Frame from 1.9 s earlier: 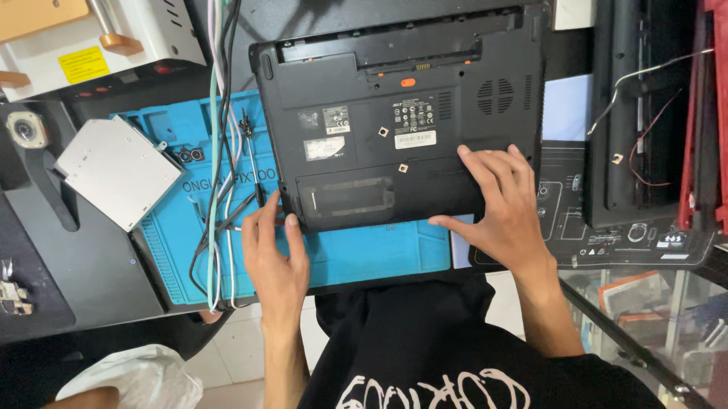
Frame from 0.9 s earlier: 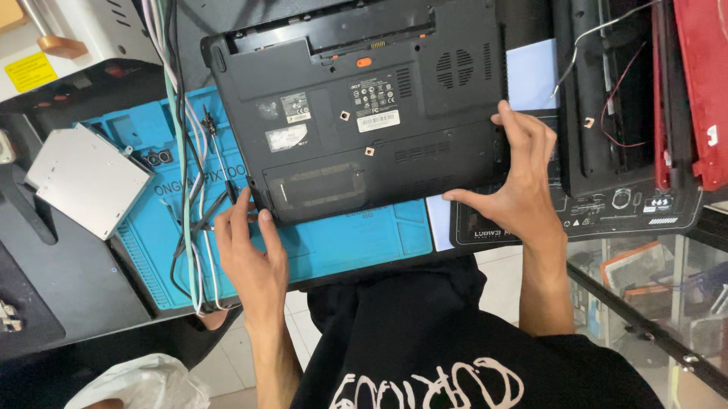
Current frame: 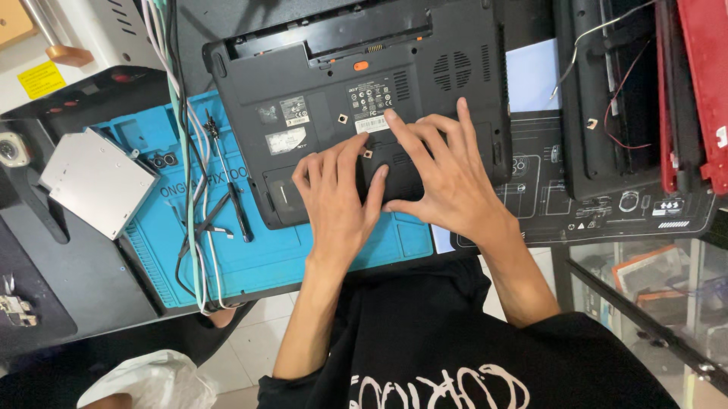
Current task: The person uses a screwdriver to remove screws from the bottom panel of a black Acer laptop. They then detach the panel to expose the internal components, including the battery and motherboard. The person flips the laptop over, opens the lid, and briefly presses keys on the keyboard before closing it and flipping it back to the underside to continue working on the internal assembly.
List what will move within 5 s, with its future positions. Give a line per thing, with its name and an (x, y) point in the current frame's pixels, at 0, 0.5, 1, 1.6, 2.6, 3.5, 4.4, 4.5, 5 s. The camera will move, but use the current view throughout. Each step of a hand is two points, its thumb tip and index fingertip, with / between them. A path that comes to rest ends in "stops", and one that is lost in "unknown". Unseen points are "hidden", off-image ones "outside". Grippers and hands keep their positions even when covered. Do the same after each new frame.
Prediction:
long laptop access panel: (375, 176) (375, 176) (375, 176) (375, 176) (375, 176) (375, 176) (380, 180) (376, 183) (398, 209)
black plastic pry stick: (213, 212) (213, 212) (213, 212) (218, 208) (226, 222) hidden (339, 109) (308, 112) (199, 210)
left hand: (382, 171)/(360, 136) (382, 172)/(360, 136) (328, 203)/(320, 183) (217, 228)/(202, 216) (237, 215)/(230, 212) (361, 159)/(372, 149) (353, 122)/(349, 119) (324, 126)/(321, 124) (197, 215)/(191, 216)
right hand: (389, 213)/(390, 113) (390, 212)/(387, 115) (390, 211)/(391, 120) (451, 200)/(476, 126) (464, 192)/(507, 124) (464, 193)/(507, 124) (457, 189)/(487, 141) (461, 182)/(485, 153) (494, 195)/(505, 186)

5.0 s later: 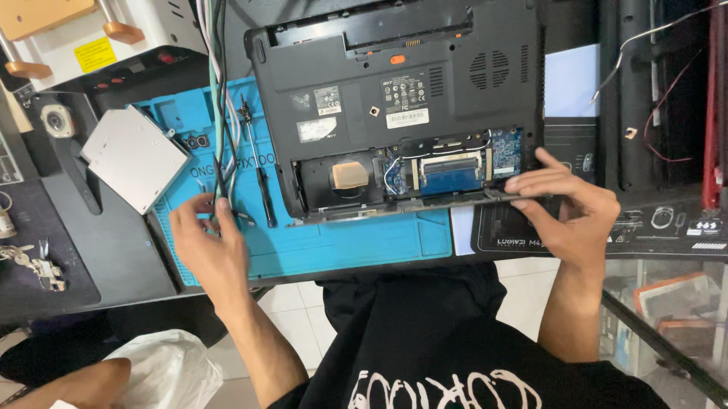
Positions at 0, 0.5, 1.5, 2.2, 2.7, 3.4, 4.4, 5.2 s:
long laptop access panel: (415, 206) (414, 212) outside outside outside outside stops
white antenna wire: (427, 156) (427, 156) (427, 156) (427, 156) (427, 156) (394, 154) (402, 153) (405, 152)
left hand: (220, 198)/(214, 199) (296, 232)/(285, 200) outside (301, 15)/outside (380, 166)/(367, 166) (376, 173)/(369, 159) (379, 173)/(370, 150) (380, 163)/(376, 160)
right hand: (514, 197)/(527, 188) (542, 228)/(551, 235) outside outside outside (413, 156)/(388, 106) (417, 169)/(379, 102) (417, 167)/(381, 100)

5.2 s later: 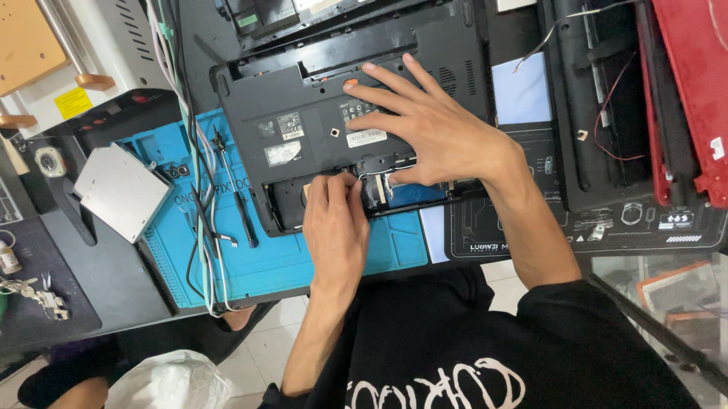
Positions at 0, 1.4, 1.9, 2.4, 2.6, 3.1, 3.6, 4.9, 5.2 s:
white antenna wire: (379, 173) (402, 167) (399, 167) (413, 165) (422, 162) (433, 173) (412, 156) (414, 180) (414, 180)
left hand: (355, 185)/(351, 182) (387, 171)/(383, 173) (388, 172)/(385, 171) (408, 171)/(404, 167) (413, 166)/(409, 161) (430, 183)/(426, 179) (412, 162)/(409, 161) (314, 217)/(307, 215) (254, 210)/(240, 202)
right hand: (393, 185)/(351, 126) (429, 167)/(378, 108) (437, 157)/(387, 97) (439, 154)/(391, 88) (442, 146)/(395, 83) (445, 124)/(409, 71) (447, 136)/(409, 76) (414, 140)/(392, 86) (418, 103)/(410, 51)

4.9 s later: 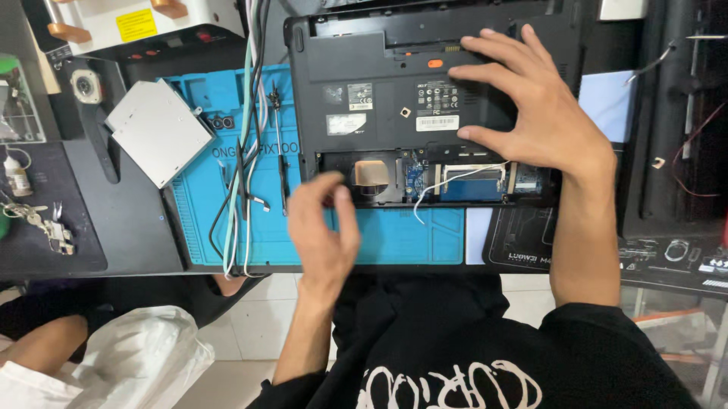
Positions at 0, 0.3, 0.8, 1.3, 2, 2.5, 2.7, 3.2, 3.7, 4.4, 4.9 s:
left hand: (347, 194)/(341, 190) (282, 176)/(269, 166) (317, 167)/(292, 146) (319, 165)/(297, 156) (310, 152)/(292, 139) (292, 126)/(290, 133) (283, 124)/(286, 135) (287, 119)/(292, 139) (287, 144)/(284, 134) (283, 145)/(284, 133) (297, 164)/(293, 160)
right hand: (463, 134)/(456, 73) (475, 97)/(483, 40) (542, 54)/(564, 0) (565, 40)/(582, 28) (549, 34)/(564, 11) (426, 131)/(444, 45) (428, 132)/(444, 46) (375, 216)/(368, 188) (372, 214)/(365, 206) (371, 211)/(369, 208) (366, 213)/(370, 212)

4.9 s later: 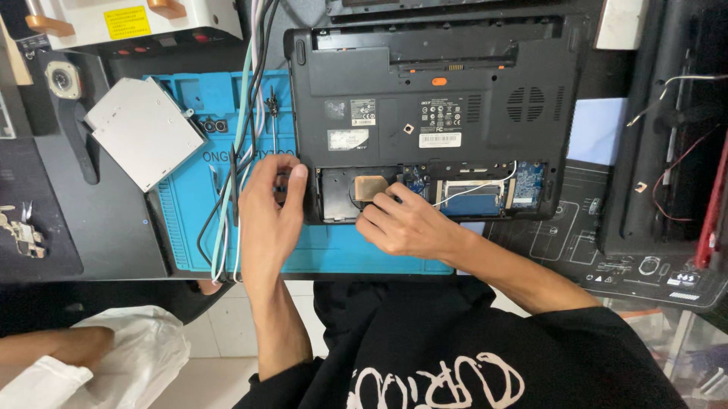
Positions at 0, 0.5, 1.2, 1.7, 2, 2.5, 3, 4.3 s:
left hand: (302, 169)/(297, 164) (318, 183)/(293, 173) (331, 174)/(300, 164) (328, 172)/(300, 170) (328, 171)/(301, 165) (327, 171)/(301, 165) (326, 171)/(301, 165) (322, 176)/(299, 162)
right hand: (370, 221)/(374, 221) (369, 219)/(369, 216) (367, 221)/(362, 214) (383, 212)/(391, 197) (579, 77)/(603, 49) (554, 84)/(593, 61) (555, 77)/(596, 53) (550, 143)/(577, 114)

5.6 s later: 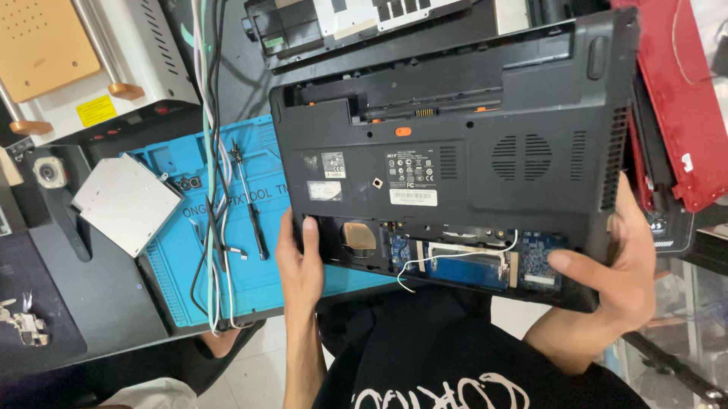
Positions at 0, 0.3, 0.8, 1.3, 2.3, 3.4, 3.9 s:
black Acer laptop: (421, 170) (427, 188) (413, 231) outside (228, 301) (387, 148) (387, 147)
left hand: (311, 219)/(305, 200) (327, 221)/(314, 198) (355, 278)/(293, 212) outside/(173, 384) outside/(105, 381) (260, 157)/(252, 141) (400, 251)/(396, 182)
right hand: (553, 257)/(578, 157) (558, 308)/(603, 191) (518, 374)/(575, 237) outside (392, 211)/(406, 148) (469, 122)/(507, 96) (472, 143)/(511, 103)

